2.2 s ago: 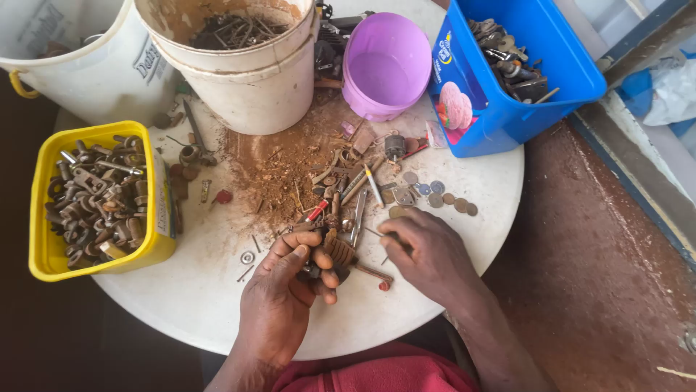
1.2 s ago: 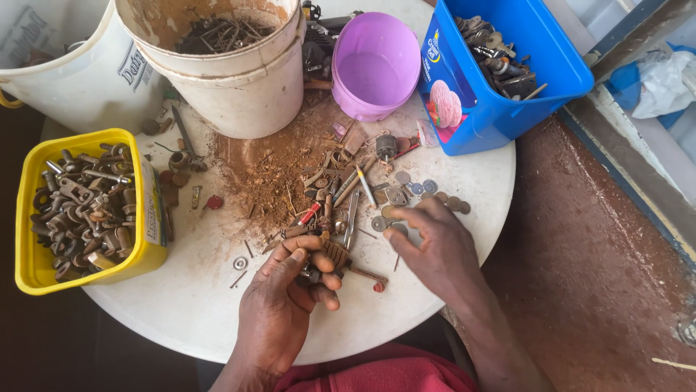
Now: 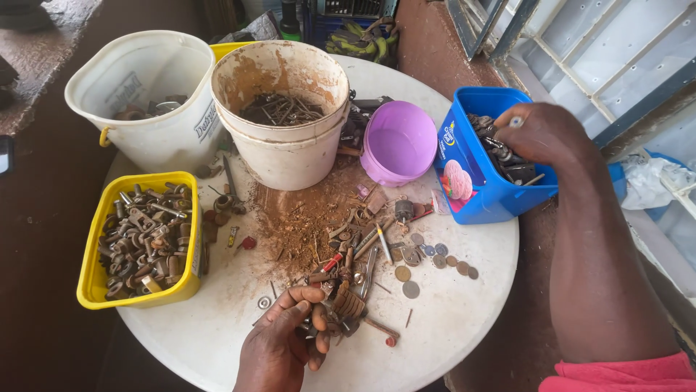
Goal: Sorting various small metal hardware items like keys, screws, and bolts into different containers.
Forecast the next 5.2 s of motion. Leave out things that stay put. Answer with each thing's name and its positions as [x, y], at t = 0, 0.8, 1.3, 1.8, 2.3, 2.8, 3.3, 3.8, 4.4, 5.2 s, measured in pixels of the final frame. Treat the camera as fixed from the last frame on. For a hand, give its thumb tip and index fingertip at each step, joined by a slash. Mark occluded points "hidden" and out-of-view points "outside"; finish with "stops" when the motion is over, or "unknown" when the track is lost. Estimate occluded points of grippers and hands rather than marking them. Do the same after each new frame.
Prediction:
bunch of keys on a ring: hidden [394, 222] [367, 270] [377, 290] [394, 298] [399, 307] [370, 286] [355, 289] [360, 304] [360, 289]
single round-headed key: [515, 122] [443, 189] [402, 255] [415, 274] [432, 291] [438, 299] [409, 273] [419, 279] [394, 284] [393, 283]
handful of small metal parts: [307, 327] [313, 333] [296, 312] [296, 302] [381, 152] [405, 169] stops
left hand: [306, 303]/[319, 297] [317, 307]/[334, 303] [275, 285]/[319, 278] [313, 305]/[315, 284] [388, 160]/[404, 144] [408, 210]/[418, 204] [358, 297]/[358, 295] [340, 296]/[339, 291] [349, 290]/[338, 297] [342, 301]/[344, 309]
right hand: [499, 135]/[496, 128] [432, 204]/[427, 194] [392, 269]/[384, 263] [402, 288]/[393, 278] [418, 303]/[409, 295] [424, 311]/[418, 309] [399, 280]/[393, 275] [395, 280]/[392, 275] [381, 294]/[378, 298] [386, 299]/[381, 293]

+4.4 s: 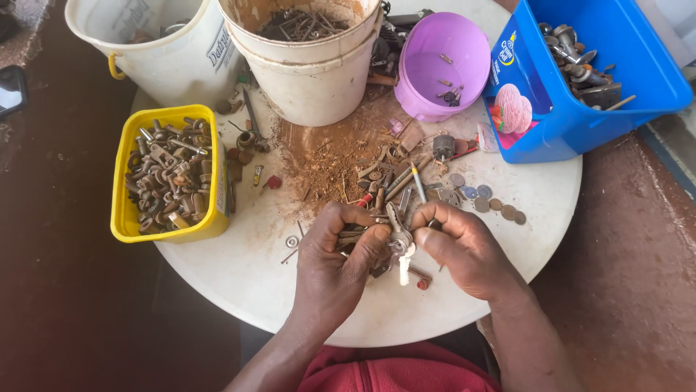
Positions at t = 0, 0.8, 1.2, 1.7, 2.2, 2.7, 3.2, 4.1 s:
bunch of keys on a ring: [396, 244] [396, 228] [384, 239] [389, 242] [386, 248] [381, 248] [383, 250] [384, 242]
single round-headed key: [434, 224] [434, 223] [434, 213] [428, 227] [423, 227] [402, 228] [398, 232] [391, 237]
left hand: [386, 228]/[373, 235] [377, 240]/[379, 248] [407, 245]/[400, 235] [389, 225]/[391, 224] [380, 221]/[379, 213] [374, 220]/[376, 220] [373, 224]/[378, 225] [375, 226]/[377, 224]
right hand: [420, 234]/[415, 238] [425, 240]/[419, 234] [424, 226]/[422, 222] [411, 246]/[406, 230] [419, 234]/[399, 222] [404, 234]/[392, 216] [399, 235]/[388, 224] [398, 233]/[395, 211]

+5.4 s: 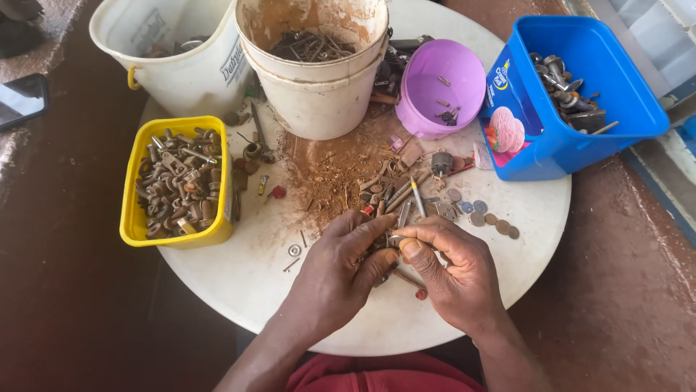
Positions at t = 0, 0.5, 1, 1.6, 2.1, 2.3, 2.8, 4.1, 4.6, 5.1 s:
bunch of keys on a ring: [386, 246] [390, 246] [387, 248] [391, 265] [395, 240] [392, 240] [397, 258] [392, 266] [405, 294] [406, 274]
single round-headed key: [396, 238] [399, 231] [397, 238] [396, 249] [413, 236] [412, 236] [402, 262] [405, 254] [406, 259] [410, 254]
left hand: [395, 253]/[394, 215] [390, 249]/[393, 212] [390, 252]/[392, 218] [400, 263]/[400, 253] [401, 247]/[395, 227] [399, 246]/[393, 224] [396, 272]/[399, 237] [408, 276]/[397, 249] [396, 269]/[388, 276] [400, 276]/[393, 269]
right hand: [409, 244]/[396, 237] [406, 235]/[406, 238] [406, 236]/[405, 241] [412, 249]/[408, 249] [425, 242]/[419, 236] [423, 242]/[421, 238] [415, 268]/[410, 263] [414, 254]/[427, 274] [420, 261]/[427, 279] [425, 247]/[433, 282]

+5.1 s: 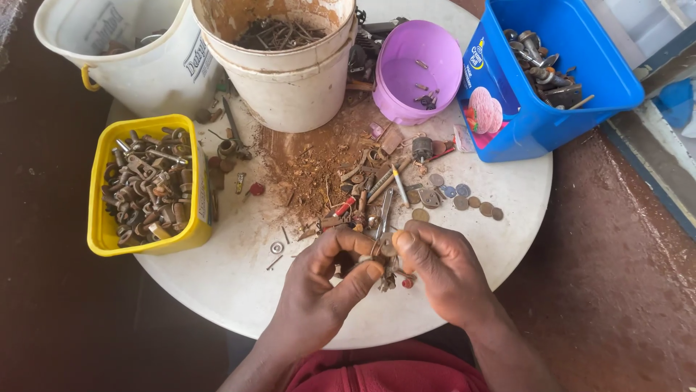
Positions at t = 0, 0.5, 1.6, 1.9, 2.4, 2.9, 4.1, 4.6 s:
bunch of keys on a ring: [385, 265] [376, 252] [374, 248] [384, 253] [375, 247] [366, 251] [377, 242] [382, 249]
left hand: [378, 268]/[372, 260] [380, 263]/[366, 242] [373, 258]/[383, 226] [378, 261]/[380, 239] [368, 254]/[368, 223] [366, 257]/[369, 225] [367, 245]/[360, 246] [369, 254]/[366, 245]
right hand: [403, 236]/[414, 271] [404, 230]/[408, 247] [408, 250]/[402, 238] [401, 268]/[405, 233] [390, 252]/[392, 239] [392, 261]/[398, 244] [402, 250]/[389, 256] [400, 267]/[379, 263]

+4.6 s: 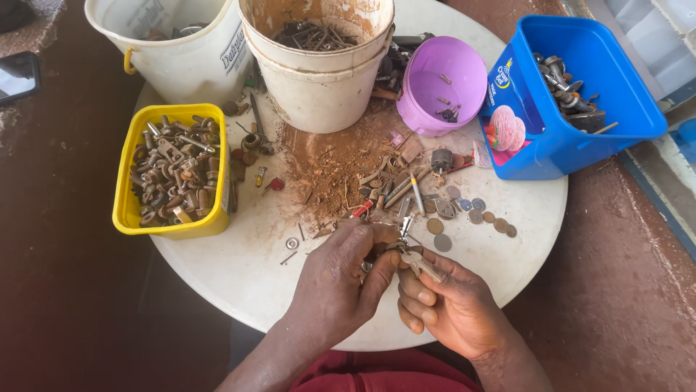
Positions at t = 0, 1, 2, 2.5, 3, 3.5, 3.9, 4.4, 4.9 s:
bunch of keys on a ring: [405, 250] [397, 267] [383, 254] [369, 251] [371, 247] [359, 245] [371, 250] [370, 256] [373, 226]
left hand: [394, 254]/[391, 245] [377, 265]/[395, 252] [371, 271]/[366, 275] [361, 234]/[369, 231] [361, 229]/[373, 220] [364, 218]/[365, 218] [376, 227]/[370, 224] [375, 232]/[373, 234] [369, 206]/[365, 207]
right hand: [420, 271]/[399, 265] [420, 262]/[417, 283] [399, 241]/[392, 260] [390, 221]/[383, 234] [381, 214]/[384, 210] [380, 222]/[380, 217] [395, 235]/[389, 234] [391, 234]/[387, 235] [394, 197]/[391, 192]

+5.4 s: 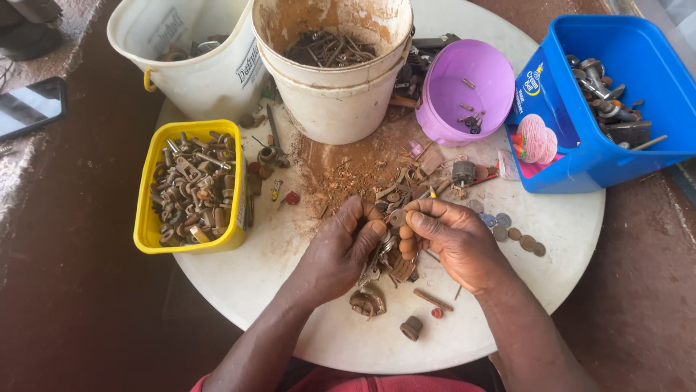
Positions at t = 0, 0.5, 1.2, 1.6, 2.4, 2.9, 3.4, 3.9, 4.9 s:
bunch of keys on a ring: [387, 246] [392, 249] [378, 269] [376, 259] [377, 278] [386, 269] [388, 279] [389, 277] [374, 247]
left hand: [380, 222]/[378, 232] [391, 227]/[390, 232] [393, 240]/[392, 246] [381, 233]/[392, 224] [384, 240]/[390, 246] [387, 255]/[386, 252] [393, 262]/[385, 272] [392, 256]/[394, 259] [349, 213]/[357, 218]
right hand: [413, 218]/[404, 214] [426, 218]/[413, 212] [413, 226]/[399, 217] [406, 218]/[389, 212] [402, 246]/[391, 248] [412, 239]/[404, 232] [419, 252]/[407, 249] [421, 247]/[407, 234] [413, 263]/[408, 233]

